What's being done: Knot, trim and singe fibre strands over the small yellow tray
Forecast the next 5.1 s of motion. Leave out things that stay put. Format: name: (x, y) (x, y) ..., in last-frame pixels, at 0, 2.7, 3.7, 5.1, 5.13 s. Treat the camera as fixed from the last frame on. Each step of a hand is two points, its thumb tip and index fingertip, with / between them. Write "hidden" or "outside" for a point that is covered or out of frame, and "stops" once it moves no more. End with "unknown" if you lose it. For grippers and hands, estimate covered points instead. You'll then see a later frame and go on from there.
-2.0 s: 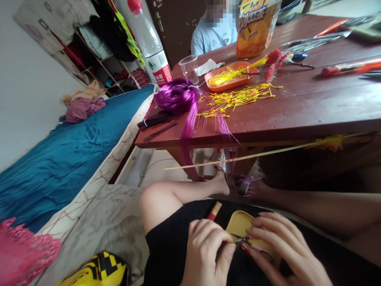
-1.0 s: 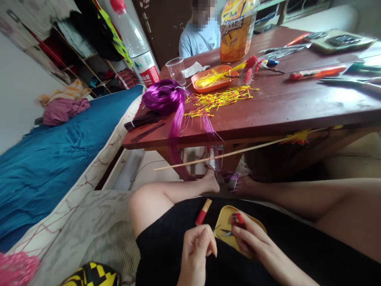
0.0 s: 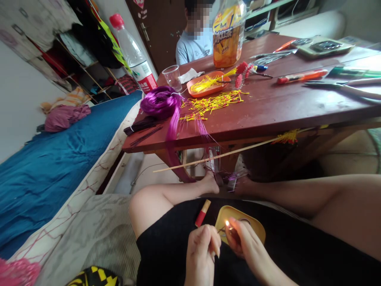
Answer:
red lighter: (233, 233) hidden (239, 255) stops
dark wire stem with yellow stamens: (222, 230) (219, 214) (234, 219) (235, 224) (234, 223)
left hand: (199, 224)/(206, 256) (201, 203)/(210, 215) (229, 222)/(231, 233) (230, 233)/(229, 236) (230, 233)/(229, 236)
right hand: (223, 215)/(226, 240) (227, 216)/(222, 223) (252, 215)/(234, 216) (223, 121)/(218, 126) (215, 118)/(211, 121)

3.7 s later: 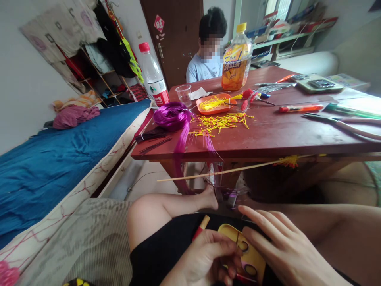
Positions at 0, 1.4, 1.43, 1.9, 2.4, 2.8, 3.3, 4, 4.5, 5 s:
dark wire stem with yellow stamens: (238, 239) (238, 244) (238, 243) (235, 239) (233, 234) (234, 228) (239, 237) (236, 230) (244, 251) (235, 240)
thin purple fibre strand: hidden hidden hidden (200, 135) (228, 134) (237, 212) (244, 217) hidden hidden hidden
small cluster of yellow stamens: hidden hidden hidden (207, 128) (236, 134) (247, 134) stops
left hand: (233, 241)/(233, 253) (233, 252)/(232, 257) (233, 252)/(232, 257) unknown
right hand: (256, 236)/(237, 235) (232, 140)/(226, 144) (223, 136)/(219, 138) (193, 131)/(192, 132) (234, 127)/(233, 129) (235, 240)/(231, 247) (229, 229)/(233, 246) (237, 257)/(220, 239) outside (239, 243)/(228, 245)

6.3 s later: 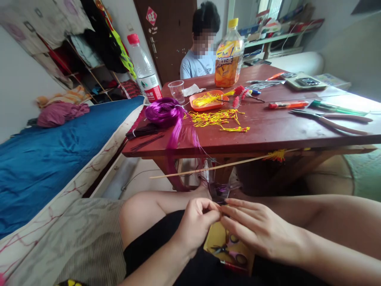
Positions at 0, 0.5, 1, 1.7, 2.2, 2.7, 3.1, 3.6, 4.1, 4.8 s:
dark wire stem with yellow stamens: (221, 211) (224, 213) (227, 212) (225, 208) (224, 202) (226, 212) (227, 209) (227, 212) (229, 218) (230, 217)
thin purple fibre strand: (218, 199) (220, 198) (221, 197) (225, 198) (221, 192) hidden hidden hidden (227, 196) (227, 196)
left hand: (217, 213)/(214, 218) (216, 213)/(217, 221) (215, 222)/(223, 227) (222, 214)/(218, 216) (217, 219)/(226, 225) (222, 216)/(223, 222) (216, 215)/(223, 225) (214, 213)/(222, 223) (221, 219)/(217, 220) (224, 222)/(220, 223)
right hand: (227, 222)/(214, 223) (219, 206)/(214, 215) (214, 207)/(219, 214) (238, 229)/(217, 222) (211, 198)/(216, 208) (224, 205)/(217, 217) (220, 201)/(217, 206) (213, 199)/(218, 213) (244, 241)/(222, 236) (237, 235)/(219, 236)

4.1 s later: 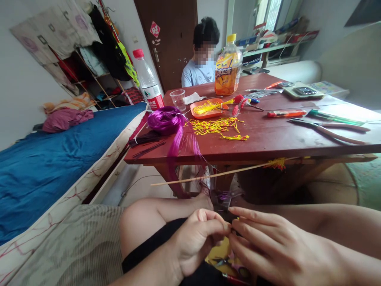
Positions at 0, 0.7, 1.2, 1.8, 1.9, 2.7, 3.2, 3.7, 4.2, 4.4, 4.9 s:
dark wire stem with yellow stamens: (231, 228) (232, 227) (227, 215) (228, 226) (229, 225) (224, 221) (221, 216) (223, 228) (224, 234) stops
left hand: (223, 229)/(219, 229) (226, 231)/(223, 233) (224, 244)/(231, 247) (230, 236)/(227, 242) (218, 231)/(226, 244) (214, 223)/(222, 232) (210, 220)/(219, 226) (206, 229)/(212, 227) (213, 230)/(216, 236) (213, 232)/(217, 240) (212, 232)/(217, 240)
right hand: (247, 252)/(224, 246) (239, 246)/(221, 247) (209, 211)/(221, 225) (225, 220)/(224, 238) (214, 217)/(225, 230) (224, 219)/(220, 228) (222, 214)/(218, 227) (218, 229)/(222, 235) (216, 234)/(223, 242) stops

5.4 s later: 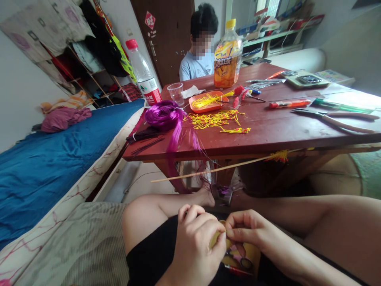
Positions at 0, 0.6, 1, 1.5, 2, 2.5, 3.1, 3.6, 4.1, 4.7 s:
dark wire stem with yellow stamens: (225, 230) (225, 228) (223, 225) (227, 220) (226, 223) (227, 222) (227, 224) (227, 223) (229, 228) (228, 233)
thin purple fibre strand: hidden hidden hidden hidden hidden hidden hidden hidden (186, 222) (179, 231)
left hand: (210, 226)/(219, 235) (209, 228)/(217, 239) (210, 230)/(214, 235) (220, 214)/(214, 221) (224, 226)/(214, 228) (224, 222)/(215, 217) (217, 216)/(216, 220) (210, 219)/(219, 229) (224, 243)/(228, 250) (229, 247)/(223, 267)
right hand: (218, 231)/(224, 238) (215, 231)/(221, 238) (219, 227)/(221, 237) (226, 218)/(221, 226) (229, 222)/(219, 227) (231, 224)/(222, 236) (223, 223)/(225, 235) (220, 223)/(219, 233) (220, 228)/(226, 248) (220, 238)/(217, 248)

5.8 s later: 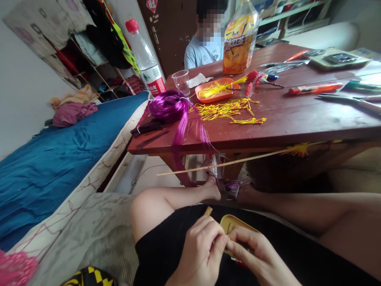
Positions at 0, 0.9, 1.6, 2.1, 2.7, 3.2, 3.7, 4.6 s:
dark wire stem with yellow stamens: (227, 235) (233, 240) (233, 244) (237, 242) (236, 244) (238, 243) (235, 244) (231, 243)
left hand: (219, 231)/(218, 249) (229, 244)/(230, 255) (242, 259)/(224, 272) (225, 239)/(233, 257) (236, 256)/(234, 259) (235, 251)/(236, 256) (236, 253)/(234, 257) (236, 257)/(222, 271)
right hand: (216, 237)/(222, 256) (226, 232)/(231, 254) (226, 248)/(227, 266) (229, 230)/(232, 249) (228, 231)/(231, 248) (229, 229)/(229, 241) (228, 230)/(230, 245) (226, 242)/(227, 258)

